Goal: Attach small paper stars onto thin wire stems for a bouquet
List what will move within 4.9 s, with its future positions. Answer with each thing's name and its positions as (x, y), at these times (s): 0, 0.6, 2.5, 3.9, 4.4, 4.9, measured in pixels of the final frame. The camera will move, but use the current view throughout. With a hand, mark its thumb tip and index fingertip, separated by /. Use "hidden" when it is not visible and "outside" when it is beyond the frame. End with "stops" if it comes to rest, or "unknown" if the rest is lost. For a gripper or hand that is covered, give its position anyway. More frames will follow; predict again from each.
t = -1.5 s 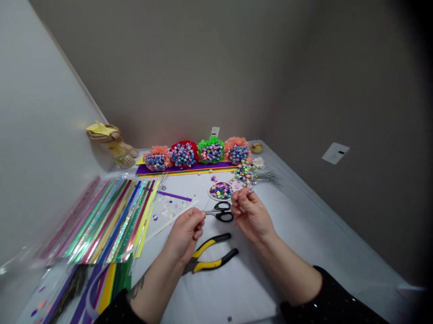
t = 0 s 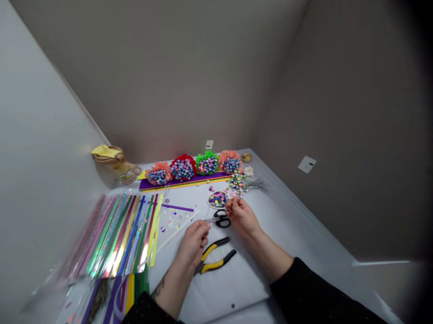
yellow and black pliers: (210, 258) (210, 258) (210, 258) (232, 230) (231, 225) (232, 226)
thin wire stem: (218, 216) (220, 231) hidden (194, 208) (196, 212) (196, 213)
left hand: (210, 223)/(205, 232) (223, 234)/(220, 238) (203, 228)/(202, 229) (183, 219)/(189, 214) (186, 222)/(192, 217) (186, 222)/(192, 217)
right hand: (233, 203)/(234, 205) (225, 227)/(223, 232) outside (229, 242)/(221, 234) (227, 234)/(222, 232) (227, 235)/(224, 235)

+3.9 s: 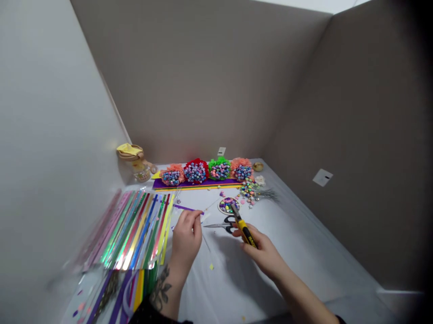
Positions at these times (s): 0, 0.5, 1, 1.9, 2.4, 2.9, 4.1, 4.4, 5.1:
yellow and black pliers: (246, 233) (246, 228) (246, 229) (254, 253) (253, 234) (249, 231) stops
thin wire stem: (208, 208) (211, 211) (211, 213) (213, 224) (208, 216) (211, 218) (210, 215) (215, 221) (216, 224)
left hand: (198, 217)/(203, 213) (201, 220)/(207, 216) (201, 220)/(207, 216) (206, 224)/(211, 227) (200, 219)/(205, 218) (202, 223)/(208, 220) (203, 222)/(208, 219) (210, 225)/(215, 226) (210, 227)/(217, 229)
right hand: (243, 246)/(234, 237) (241, 237)/(236, 235) (241, 238)/(237, 238) (266, 268)/(263, 273) (244, 243)/(238, 227) (245, 240)/(241, 228) (241, 237)/(236, 224) (244, 236)/(238, 223) (245, 235)/(239, 224)

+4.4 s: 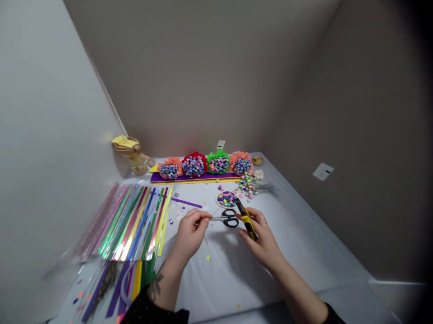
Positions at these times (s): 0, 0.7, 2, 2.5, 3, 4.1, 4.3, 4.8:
yellow and black pliers: (248, 223) (247, 223) (252, 226) (241, 236) (225, 247) (227, 243) (228, 243) (232, 243)
thin wire stem: (212, 215) (214, 218) (202, 221) (202, 221) (204, 215) (208, 220) (209, 220) (215, 222)
left hand: (207, 218)/(212, 219) (207, 220)/(215, 223) (198, 210)/(194, 207) (199, 210)/(195, 207) (195, 218)/(194, 219) (201, 222)/(202, 224) (202, 222)/(202, 224) (208, 227)/(210, 229)
right hand: (241, 229)/(235, 217) (242, 228)/(236, 217) (243, 232)/(237, 221) (237, 243)/(228, 238) (222, 255)/(211, 243) (220, 247)/(214, 244) (221, 247)/(217, 249) (223, 242)/(219, 237)

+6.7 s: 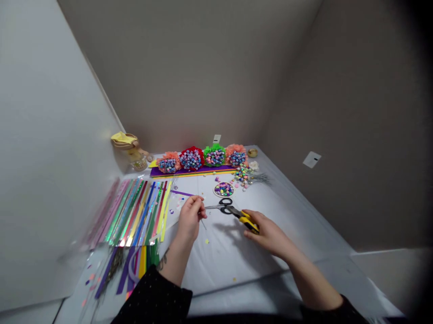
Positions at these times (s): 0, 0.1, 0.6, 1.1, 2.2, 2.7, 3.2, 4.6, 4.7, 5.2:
thin wire stem: (201, 212) (200, 212) (200, 214) (199, 214) (210, 207) (229, 203) (252, 179) (210, 197) stops
left hand: (203, 199)/(203, 201) (201, 199)/(201, 201) (202, 199)/(199, 201) (199, 199)/(197, 200) (210, 203)/(206, 202) (226, 212)/(226, 208) (226, 202)/(227, 203) (208, 194)/(206, 193) (208, 194)/(207, 193) (211, 194)/(211, 195)
right hand: (241, 234)/(240, 215) (246, 233)/(245, 214) (228, 229)/(227, 232) (324, 289)/(340, 299) (251, 228)/(247, 221) (237, 196)/(233, 197) (255, 176)/(254, 175) (209, 198)/(211, 201) (210, 199)/(212, 202) (213, 203)/(214, 204)

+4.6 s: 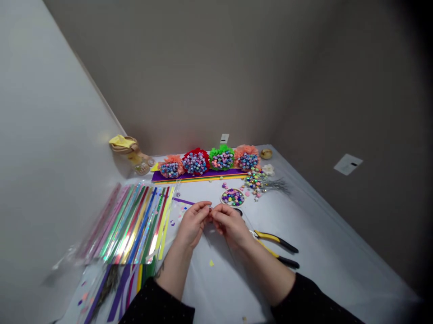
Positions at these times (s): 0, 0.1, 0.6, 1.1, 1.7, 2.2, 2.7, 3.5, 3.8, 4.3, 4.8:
left hand: (211, 207)/(210, 204) (212, 207)/(211, 204) (215, 208)/(215, 207) (215, 208)/(215, 208) (215, 210)/(214, 207) (214, 212)/(216, 208) (215, 212)/(215, 208) (215, 213)/(218, 212) (216, 214)/(218, 211) (217, 214)/(216, 211) (215, 212)/(214, 212)
right hand: (212, 213)/(215, 216) (213, 214)/(216, 216) (217, 218)/(219, 218) (217, 218)/(219, 218) (218, 216)/(220, 220) (221, 217)/(222, 223) (219, 216)/(219, 221) (222, 219)/(223, 225) (221, 218)/(222, 223) stops

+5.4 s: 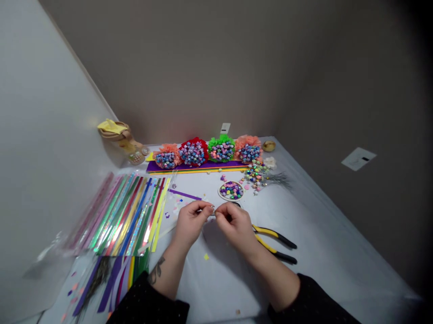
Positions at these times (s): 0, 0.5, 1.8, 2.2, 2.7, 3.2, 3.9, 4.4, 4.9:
left hand: (213, 208)/(213, 209) (213, 210)/(215, 208) (212, 207)/(213, 206) (213, 208)/(214, 208) (214, 208)/(215, 207) (214, 210)/(217, 206) (209, 206)/(209, 203) (206, 204)/(205, 202) (210, 205)/(212, 206)

